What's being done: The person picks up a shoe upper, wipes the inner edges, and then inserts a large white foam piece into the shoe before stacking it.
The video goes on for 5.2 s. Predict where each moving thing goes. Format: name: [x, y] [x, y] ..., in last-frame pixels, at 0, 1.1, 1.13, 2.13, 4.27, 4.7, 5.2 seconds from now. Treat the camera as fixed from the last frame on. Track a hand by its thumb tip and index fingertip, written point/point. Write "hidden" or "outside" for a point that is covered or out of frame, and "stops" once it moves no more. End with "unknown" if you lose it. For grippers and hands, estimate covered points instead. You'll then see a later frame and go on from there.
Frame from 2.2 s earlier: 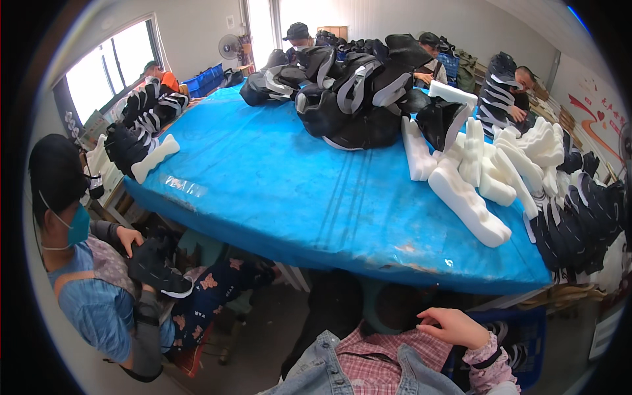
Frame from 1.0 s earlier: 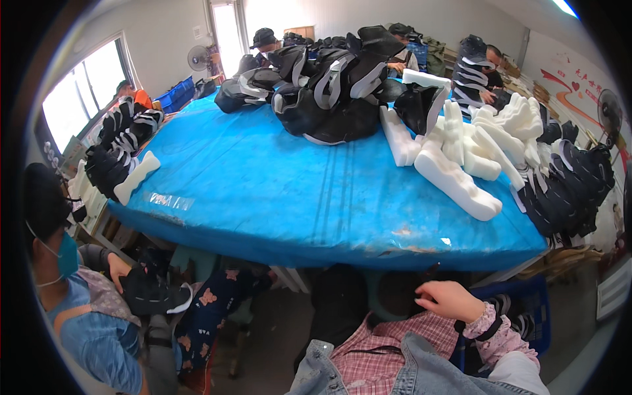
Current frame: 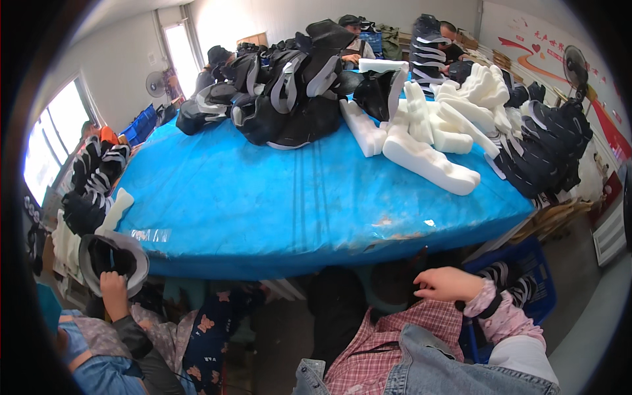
white foam padding piece: [428, 166] [428, 166] [428, 166] [428, 166] [428, 166] [415, 166] [444, 147]
white foam padding stack: [434, 157] [434, 157] [434, 157] [434, 157] [434, 157] [416, 159] [440, 143]
left hand: outside [269, 372]/[284, 374] [271, 375]/[284, 378] unknown
right hand: [419, 295]/[420, 285] outside/[425, 9] [420, 8]/[425, 17] [298, 261]/[284, 256] unknown

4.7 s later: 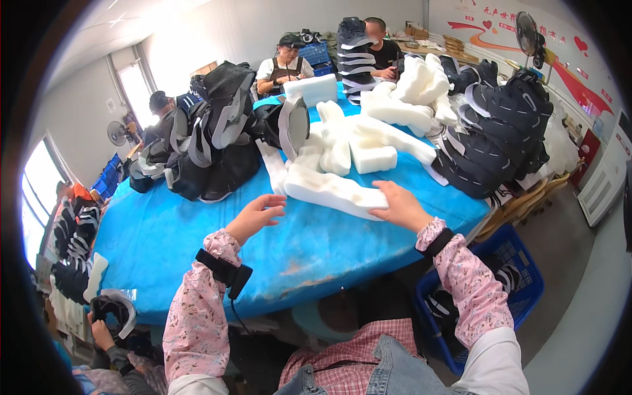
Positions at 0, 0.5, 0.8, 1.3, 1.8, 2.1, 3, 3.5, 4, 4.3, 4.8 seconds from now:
white foam padding piece: [332, 197] [338, 184] [342, 192] [312, 226] [310, 190] [383, 197] [383, 200] [400, 217] [407, 260] [397, 169] [336, 133]
white foam padding stack: [338, 186] [347, 172] [354, 177] [366, 163] [364, 99] stops
black shoe upper with grey lining: [283, 125] [283, 125] [283, 125] [283, 125] [283, 125] [283, 125] [257, 110] [320, 235] [340, 244] [332, 225] [321, 227]
left hand: [284, 208]/[287, 202] [349, 183]/[345, 175] [350, 188]/[358, 183] [316, 209]/[334, 199] [304, 181]/[314, 185] [324, 168]/[309, 151] [227, 146]/[227, 138] [325, 295]/[329, 261] [300, 220]/[296, 205] [307, 269]/[287, 231] [323, 259]/[269, 223]
right hand: [371, 214]/[377, 187] [376, 255]/[377, 205] [403, 243]/[387, 206] [433, 158]/[424, 155] [360, 189]/[361, 167] [377, 209]/[373, 205] [381, 213]/[378, 207] [401, 233]/[398, 221] [406, 267]/[402, 257] [392, 198]/[387, 183] [346, 170]/[348, 134]

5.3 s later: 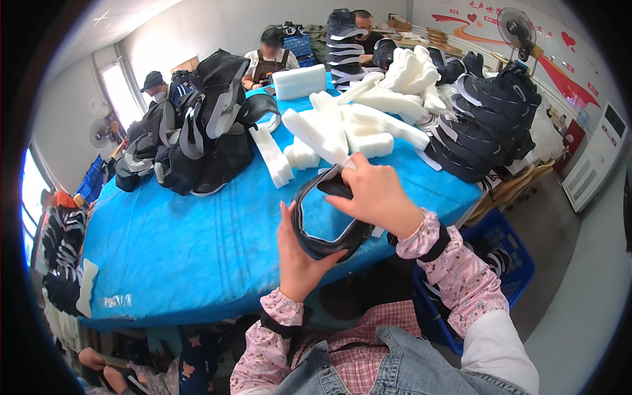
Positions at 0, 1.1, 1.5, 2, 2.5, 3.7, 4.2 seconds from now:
white foam padding piece: [324, 144] [361, 174] [380, 176] [310, 262] [318, 273] [271, 170] [304, 210]
black shoe upper with grey lining: [331, 217] [340, 222] [316, 225] [321, 212] [321, 212] [320, 239] [324, 229]
left hand: [341, 252]/[280, 204] [337, 257]/[290, 194] [300, 251]/[257, 198] [330, 291]/[280, 240] [294, 303]/[277, 262] [310, 248]/[256, 206] [326, 245]/[273, 206]
right hand: [331, 196]/[348, 178] [368, 178]/[358, 191] [380, 200]/[379, 172] [360, 288]/[352, 248] [361, 279]/[373, 252] [262, 162]/[262, 162] [314, 215]/[308, 199]

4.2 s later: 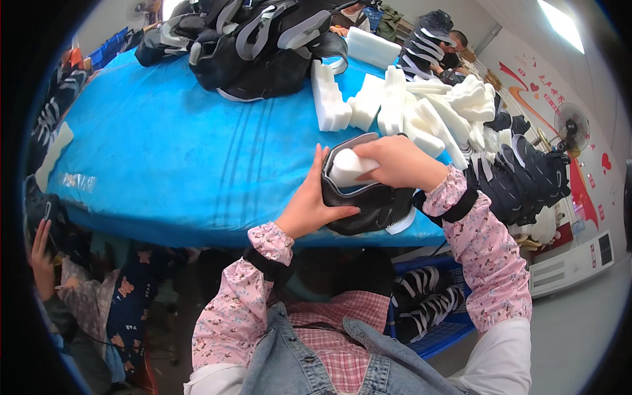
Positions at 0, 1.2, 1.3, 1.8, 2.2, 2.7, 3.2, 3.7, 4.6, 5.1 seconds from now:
white foam padding piece: [351, 166] [355, 176] [355, 175] [354, 178] [354, 178] [349, 178] [359, 170] [351, 167] stops
left hand: [356, 212]/[316, 146] [356, 211]/[328, 177] [355, 212]/[327, 177] [356, 213]/[329, 179] [356, 214]/[332, 179] [328, 205]/[322, 174] [345, 160]/[347, 153] [339, 156]/[336, 153] [341, 167]/[338, 156] [334, 158]/[328, 151]
right hand: [360, 176]/[359, 158] [367, 180]/[369, 172] [367, 181]/[369, 173] [364, 183]/[366, 175] [365, 183]/[363, 176] [357, 186]/[357, 176] [378, 173]/[385, 148] [375, 174]/[382, 163] [368, 159]/[371, 149] [364, 155]/[371, 144]

